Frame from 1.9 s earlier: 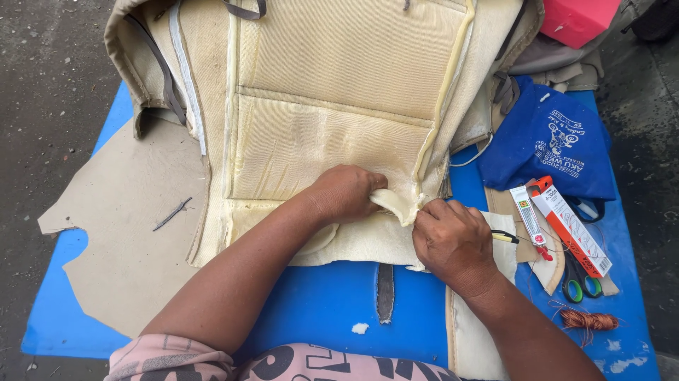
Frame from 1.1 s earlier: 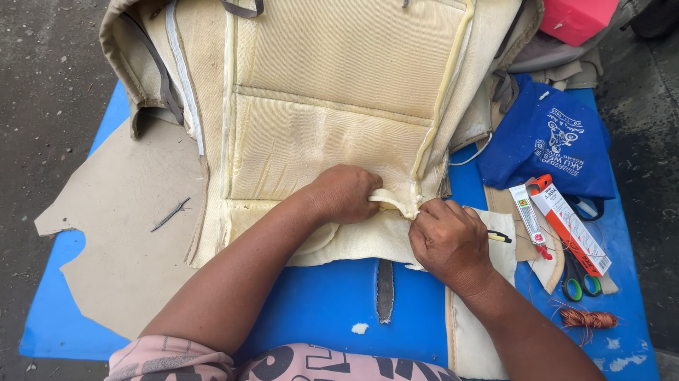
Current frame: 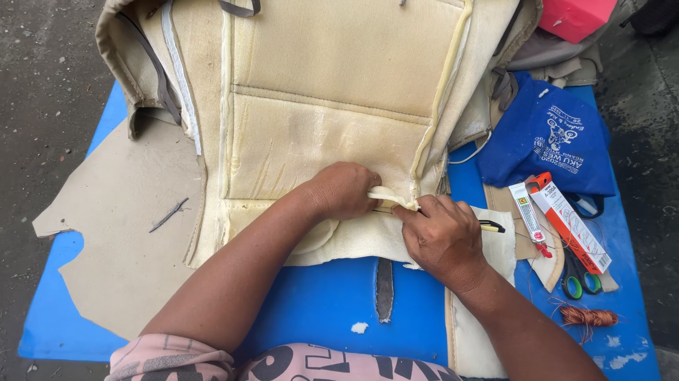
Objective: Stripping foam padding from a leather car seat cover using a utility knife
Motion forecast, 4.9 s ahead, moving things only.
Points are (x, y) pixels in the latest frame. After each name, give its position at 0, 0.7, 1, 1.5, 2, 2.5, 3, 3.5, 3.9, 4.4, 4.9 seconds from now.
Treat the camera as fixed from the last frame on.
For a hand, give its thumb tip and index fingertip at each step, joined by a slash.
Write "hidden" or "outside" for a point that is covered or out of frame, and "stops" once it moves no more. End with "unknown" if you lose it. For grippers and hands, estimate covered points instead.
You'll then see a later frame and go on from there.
yellow and black utility knife: (441, 217) (442, 210) (443, 210) (443, 210) (443, 211) (452, 216) (457, 216) (454, 222) (451, 219) (461, 221) (457, 219)
right hand: (413, 214)/(395, 212) (412, 210)/(396, 210) (414, 209)/(401, 211) (416, 209)/(399, 210) (413, 209)/(400, 212) (420, 211)/(409, 213) (425, 208)/(422, 214) (421, 212)/(407, 209) (421, 212)/(406, 207) (429, 216)/(422, 214) (426, 214)/(414, 210)

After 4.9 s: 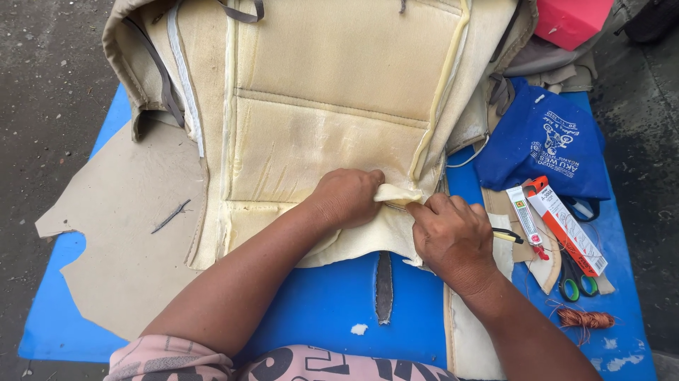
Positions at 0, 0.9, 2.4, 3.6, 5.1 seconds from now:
yellow and black utility knife: (456, 222) (461, 218) (470, 217) (478, 223) (481, 217)
left hand: (379, 201)/(377, 187) (371, 200)/(375, 191) (383, 204)/(384, 193) (395, 204)/(382, 190) (399, 191)/(394, 175)
right hand: (425, 217)/(414, 212) (425, 211)/(428, 221) (435, 210)/(434, 213) (448, 216)/(435, 207) (452, 207)/(443, 202)

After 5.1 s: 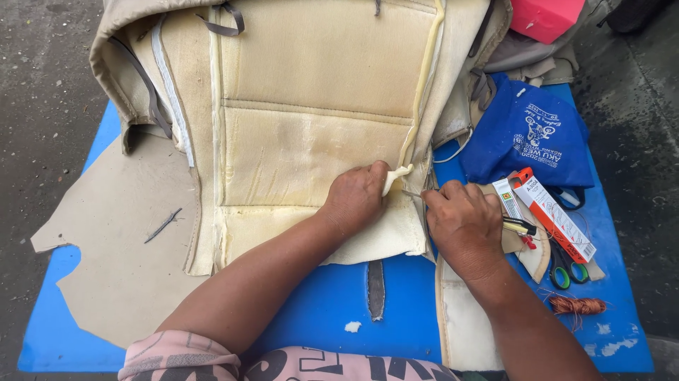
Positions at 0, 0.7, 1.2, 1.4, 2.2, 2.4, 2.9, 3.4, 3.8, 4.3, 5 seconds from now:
beige foam-backed car seat cover: (315, 121) (313, 121) (318, 124) (323, 139) (320, 145) (320, 145) (320, 147) stops
yellow and black utility knife: (467, 212) (428, 250) (435, 253) (448, 264) (439, 230) (448, 226) (445, 218) (440, 209) (439, 210) (461, 247) (409, 305)
left hand: (387, 190)/(381, 175) (386, 169)/(389, 154) (348, 216)/(345, 200) (362, 217)/(356, 207) (370, 211)/(362, 212) (369, 212)/(362, 212) (370, 211)/(362, 213) (370, 212)/(363, 215) (371, 210)/(362, 213) (370, 226)/(356, 222) (370, 237)/(357, 230)
right hand: (438, 203)/(430, 199) (400, 252)/(379, 230) (408, 256)/(379, 234) (418, 271)/(395, 250) (407, 233)/(395, 233) (412, 227)/(401, 229) (405, 223)/(396, 228) (398, 214)/(392, 223) (397, 214)/(393, 224) (430, 238)/(415, 229) (390, 271)/(388, 246)

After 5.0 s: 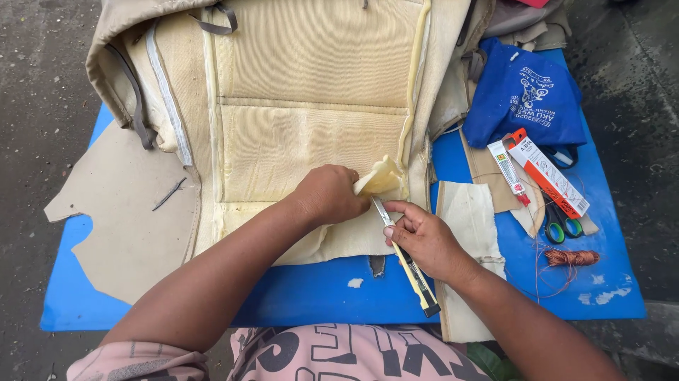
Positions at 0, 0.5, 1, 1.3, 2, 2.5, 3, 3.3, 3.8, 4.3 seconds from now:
yellow and black utility knife: (406, 259) (394, 266) (391, 264) (385, 261) (381, 260) (383, 266) (400, 267) (394, 267) (382, 265) (425, 193)
left hand: (367, 196)/(355, 192) (361, 193)/(353, 190) (355, 188)/(352, 191) (354, 188)/(351, 191) (351, 183)/(349, 185) (352, 183)/(350, 185) (364, 201)/(350, 192) (351, 196)/(344, 191) (345, 192)/(337, 191) (357, 192)/(353, 184)
right hand: (387, 227)/(385, 206) (376, 232)/(376, 211) (373, 227)/(372, 204) (367, 221)/(367, 199) (366, 223)/(367, 200) (363, 229)/(362, 206) (377, 232)/(375, 205) (374, 236)/(371, 210) (368, 232)/(365, 206) (383, 205)/(400, 157)

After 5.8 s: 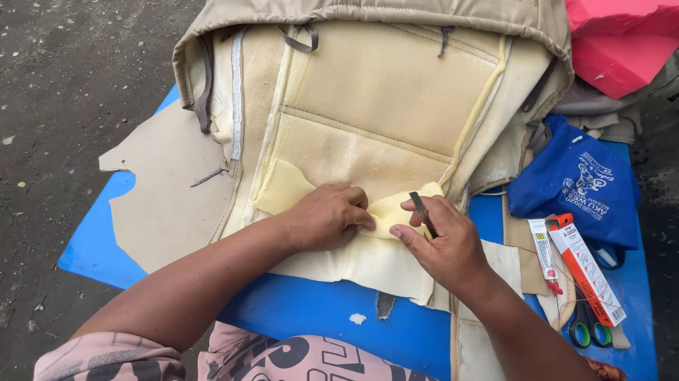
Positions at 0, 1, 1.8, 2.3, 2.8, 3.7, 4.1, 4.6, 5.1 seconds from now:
yellow and black utility knife: (437, 239) (414, 262) (424, 265) (422, 265) (427, 265) stops
left hand: (361, 228)/(366, 228) (353, 271)/(378, 222) (353, 270)/(377, 222) (354, 270)/(376, 221) (353, 270)/(376, 220) (369, 242)/(381, 201) (368, 222)/(363, 211) (356, 224)/(370, 204) (381, 222)/(368, 211)
right hand: (395, 227)/(405, 205) (390, 263)/(374, 243) (403, 257)/(383, 240) (397, 258)/(380, 240) (399, 257)/(382, 241) (409, 265)/(387, 249) stops

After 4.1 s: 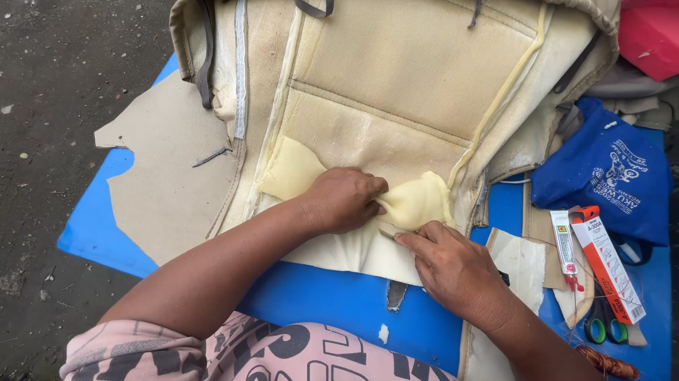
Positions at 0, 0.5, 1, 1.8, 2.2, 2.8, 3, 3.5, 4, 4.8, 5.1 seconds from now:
yellow and black utility knife: (443, 256) (444, 256) (444, 257) (452, 253) (463, 258) (463, 257) (463, 257) (462, 256) (465, 246) stops
left hand: (380, 208)/(374, 196) (368, 211)/(384, 190) (394, 209)/(381, 197) (394, 210)/(381, 199) (395, 211)/(381, 199) (402, 220)/(386, 194) (387, 210)/(379, 197) (391, 210)/(376, 201) (391, 220)/(381, 210) (387, 212)/(383, 204) (385, 211)/(381, 203)
right hand: (419, 254)/(398, 237) (418, 255)/(399, 238) (419, 255)/(399, 239) (413, 245)/(403, 228) (423, 246)/(413, 231) (427, 255)/(408, 230) (426, 256)/(410, 235) (425, 249)/(409, 232) (439, 247)/(411, 229) (442, 248)/(410, 226) (436, 243)/(413, 224)

